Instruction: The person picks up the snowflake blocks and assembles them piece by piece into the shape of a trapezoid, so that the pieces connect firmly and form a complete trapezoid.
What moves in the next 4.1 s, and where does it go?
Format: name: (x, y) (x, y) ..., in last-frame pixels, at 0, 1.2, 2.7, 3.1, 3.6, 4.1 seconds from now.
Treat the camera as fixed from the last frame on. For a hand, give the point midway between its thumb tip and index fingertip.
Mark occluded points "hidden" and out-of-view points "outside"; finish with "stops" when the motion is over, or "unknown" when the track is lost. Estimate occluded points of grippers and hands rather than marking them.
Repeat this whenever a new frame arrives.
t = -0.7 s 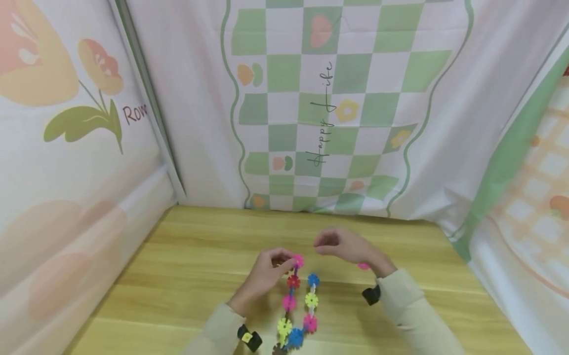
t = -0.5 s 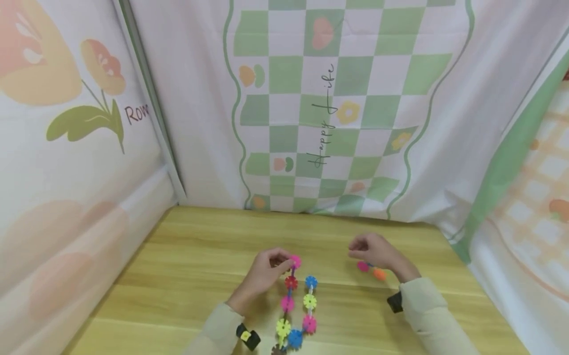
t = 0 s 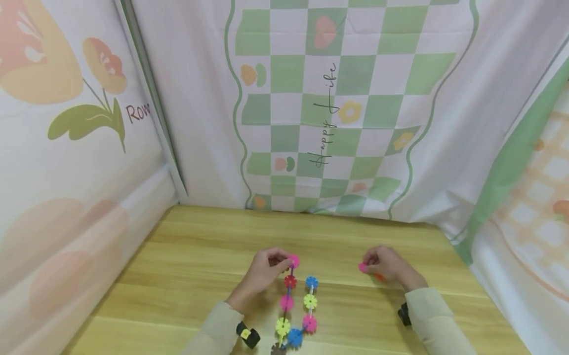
pink snowflake block: (364, 267) (300, 270) (288, 256) stops
blue snowflake block: (372, 262) (372, 262) (372, 262) (371, 261) (370, 260) (339, 262)
right hand: (373, 269) (311, 272) (325, 262) (381, 257) (382, 262) (351, 259)

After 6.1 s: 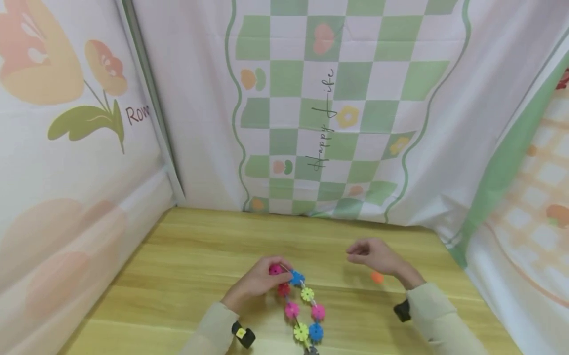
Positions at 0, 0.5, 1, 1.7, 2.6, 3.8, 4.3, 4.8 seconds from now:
blue snowflake block: (296, 279) (297, 279) (295, 276) (290, 274) (287, 271) (285, 269) (282, 273) (279, 275)
orange snowflake block: (377, 278) (377, 277) (352, 274) (300, 275) (294, 272) (292, 270) (289, 276) (290, 277)
left hand: (305, 274) (305, 274) (304, 271) (301, 268) (297, 264) (294, 262) (292, 275) (303, 278)
right hand: (358, 256) (391, 277) (364, 273) (311, 277) (304, 273) (303, 270) (294, 274) (306, 265)

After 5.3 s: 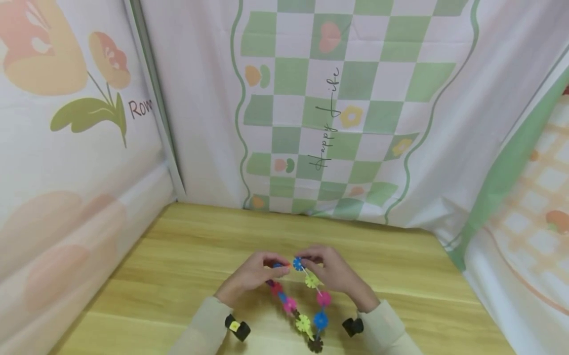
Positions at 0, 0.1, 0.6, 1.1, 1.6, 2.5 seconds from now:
multicolored snowflake block chain: (301, 301) (301, 301) (303, 301) (301, 295) (305, 294) (302, 281)
right hand: (309, 261) (309, 261) (307, 263) (304, 259) (302, 262) (337, 283)

